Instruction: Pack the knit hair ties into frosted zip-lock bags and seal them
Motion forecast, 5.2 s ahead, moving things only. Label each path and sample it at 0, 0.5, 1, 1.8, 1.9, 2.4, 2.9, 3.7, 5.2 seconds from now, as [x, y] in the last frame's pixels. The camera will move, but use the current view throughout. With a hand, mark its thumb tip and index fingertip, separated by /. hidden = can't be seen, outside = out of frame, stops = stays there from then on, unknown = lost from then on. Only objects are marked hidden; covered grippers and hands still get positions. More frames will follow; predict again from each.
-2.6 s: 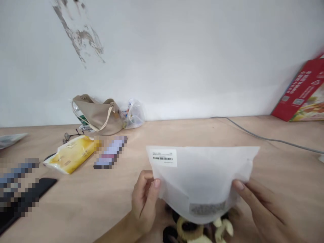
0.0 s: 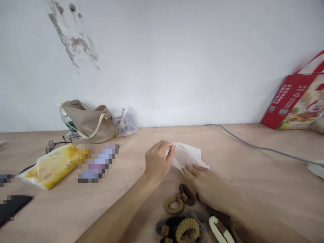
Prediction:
frosted zip-lock bag: [187, 158] [193, 168] [187, 167] [188, 182] [187, 182] [184, 172] stops
black knit hair tie: hidden hidden hidden [175, 227] [175, 227] [175, 227] [176, 229] [173, 216] hidden
khaki knit hair tie: [241, 235] [241, 235] [241, 235] [241, 235] [241, 235] [241, 235] [243, 213] hidden hidden
left hand: [172, 147]/[173, 150] [172, 152]/[171, 158] [177, 150]/[173, 156] [157, 191]/[158, 183] [157, 188]/[158, 184] [159, 182]/[162, 169] outside [159, 230]/[173, 230] [172, 194]/[182, 183]
right hand: [198, 183]/[181, 170] [211, 168]/[204, 159] unknown

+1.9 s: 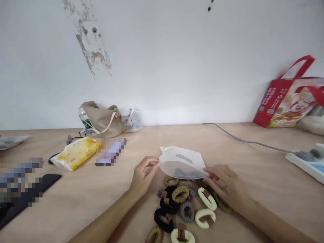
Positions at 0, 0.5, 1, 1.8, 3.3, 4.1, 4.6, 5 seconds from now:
frosted zip-lock bag: [182, 162] [180, 156] stops
cream knit hair tie: [207, 198] [207, 198] [207, 198] [207, 198] [207, 198] [207, 198] [209, 203] [198, 183]
black knit hair tie: [171, 192] [171, 192] [172, 193] [170, 185] hidden hidden hidden hidden
khaki knit hair tie: [223, 203] [223, 203] [226, 188] hidden hidden hidden hidden hidden
left hand: [159, 165]/[160, 164] [160, 162]/[163, 154] [160, 204]/[170, 202] [159, 191]/[170, 190] [170, 171]/[179, 164] [171, 170]/[175, 166] [170, 166]/[169, 159] [164, 158]/[168, 152]
right hand: [209, 179]/[205, 174] [216, 175]/[210, 163] [234, 205]/[224, 195] [207, 190]/[198, 185] [204, 182]/[201, 186] [209, 182]/[203, 183] [209, 203]/[203, 201] [203, 182]/[199, 185]

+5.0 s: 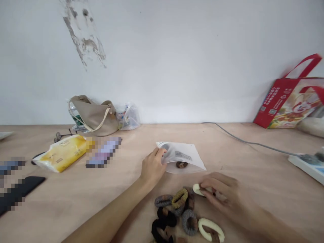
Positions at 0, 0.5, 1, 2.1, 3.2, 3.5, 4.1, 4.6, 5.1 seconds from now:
frosted zip-lock bag: [181, 157] [180, 156] [182, 155] [183, 146] [187, 168] [187, 168] [186, 168] [187, 168] [182, 166]
cream knit hair tie: [199, 190] [185, 166] [185, 166] hidden hidden hidden hidden hidden hidden
cream knit hair tie: [211, 230] [211, 230] [211, 230] [211, 230] [209, 222] [186, 182] stops
gray knit hair tie: [190, 222] [190, 222] [190, 222] [190, 222] [190, 222] [190, 222] [190, 222] [190, 233] [185, 173]
gray knit hair tie: [189, 192] [189, 192] [181, 179] hidden hidden hidden hidden hidden hidden
black knit hair tie: [204, 195] [203, 191] [194, 173] [194, 152] [194, 179] hidden hidden hidden hidden
left hand: [162, 160]/[167, 153] [173, 199]/[175, 195] [184, 189]/[181, 167] [163, 144]/[168, 144] [175, 206]/[183, 202] [177, 204]/[186, 204] [165, 180]/[167, 180] [166, 175]/[168, 178] [168, 172]/[170, 175]
right hand: [205, 188]/[200, 191] [208, 192]/[200, 189] [200, 181]/[193, 182] [198, 146]/[199, 147] [235, 241]/[216, 231] [204, 207]/[195, 203] [202, 196]/[194, 194] [204, 242]/[195, 232] [206, 195]/[195, 191]

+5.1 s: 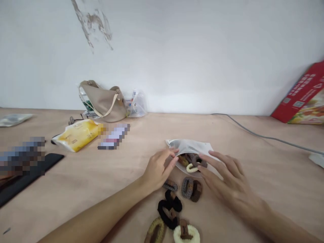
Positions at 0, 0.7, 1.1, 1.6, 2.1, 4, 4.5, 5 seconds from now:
frosted zip-lock bag: [190, 154] [192, 158] [193, 159] stops
cream knit hair tie: [186, 235] [186, 235] [186, 235] [186, 235] [186, 235] [186, 235] [186, 235] [191, 216]
cream knit hair tie: hidden hidden hidden hidden hidden [194, 207] [207, 174] [207, 175]
gray knit hair tie: [188, 187] [188, 187] [188, 187] [187, 162] [187, 162] hidden hidden hidden
brown knit hair tie: [196, 190] [192, 163] hidden hidden hidden hidden hidden hidden
black knit hair tie: [174, 200] [174, 200] [174, 200] [174, 200] [179, 194] [201, 173] hidden hidden
right hand: [214, 183]/[203, 178] [211, 182]/[195, 173] [199, 208]/[186, 199] [189, 214]/[178, 208] [188, 211]/[181, 207] [212, 218]/[196, 211] [216, 190]/[214, 198] [210, 237]/[199, 235]

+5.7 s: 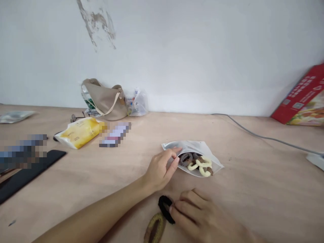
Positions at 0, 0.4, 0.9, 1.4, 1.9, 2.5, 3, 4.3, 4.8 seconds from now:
frosted zip-lock bag: [192, 157] [195, 156] [193, 156] [194, 159] [186, 153] [190, 150] [189, 150] [192, 166] [195, 169]
black knit hair tie: [167, 209] [186, 185] [186, 159] [187, 158] hidden hidden hidden hidden hidden
olive knit hair tie: [155, 229] [155, 229] [155, 229] [152, 230] [182, 154] [178, 140] hidden hidden hidden
left hand: [177, 159]/[178, 162] [176, 157]/[176, 161] [175, 159]/[176, 162] [175, 160]/[176, 162] [173, 156]/[174, 160] [170, 130]/[164, 136] [165, 138]/[162, 142] [208, 178]/[195, 151] [200, 173]/[193, 154]
right hand: [179, 220]/[169, 212] [188, 203]/[180, 196] [200, 178]/[186, 164] [158, 228]/[162, 236] [190, 172]/[178, 166] [224, 146]/[217, 147] [225, 139]/[219, 136] [193, 178]/[188, 155] [193, 182]/[197, 154]

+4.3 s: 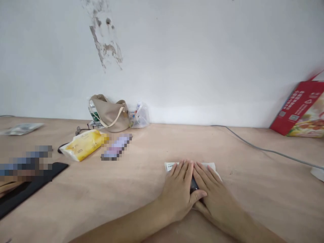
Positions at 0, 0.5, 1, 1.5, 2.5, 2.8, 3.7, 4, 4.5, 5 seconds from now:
frosted zip-lock bag: [192, 180] [195, 183] [195, 185] [179, 178] [193, 183] [191, 185] [196, 162] [189, 143] [195, 148] [202, 164]
left hand: [208, 194]/[195, 164] [200, 188]/[193, 167] [183, 205]/[173, 167] [205, 206]/[212, 200] [163, 197]/[164, 200] [169, 173]/[165, 187] [168, 156]/[167, 166] [164, 139]/[166, 145] [177, 147]/[179, 151] [183, 165]/[183, 172]
right hand: [193, 193]/[187, 169] [194, 197]/[197, 167] [213, 204]/[216, 171] [211, 184]/[207, 176] [227, 192]/[226, 186] [213, 177]/[217, 190] [226, 164]/[224, 164] [217, 148]/[210, 150] [202, 157]/[195, 157] [200, 184]/[191, 178]

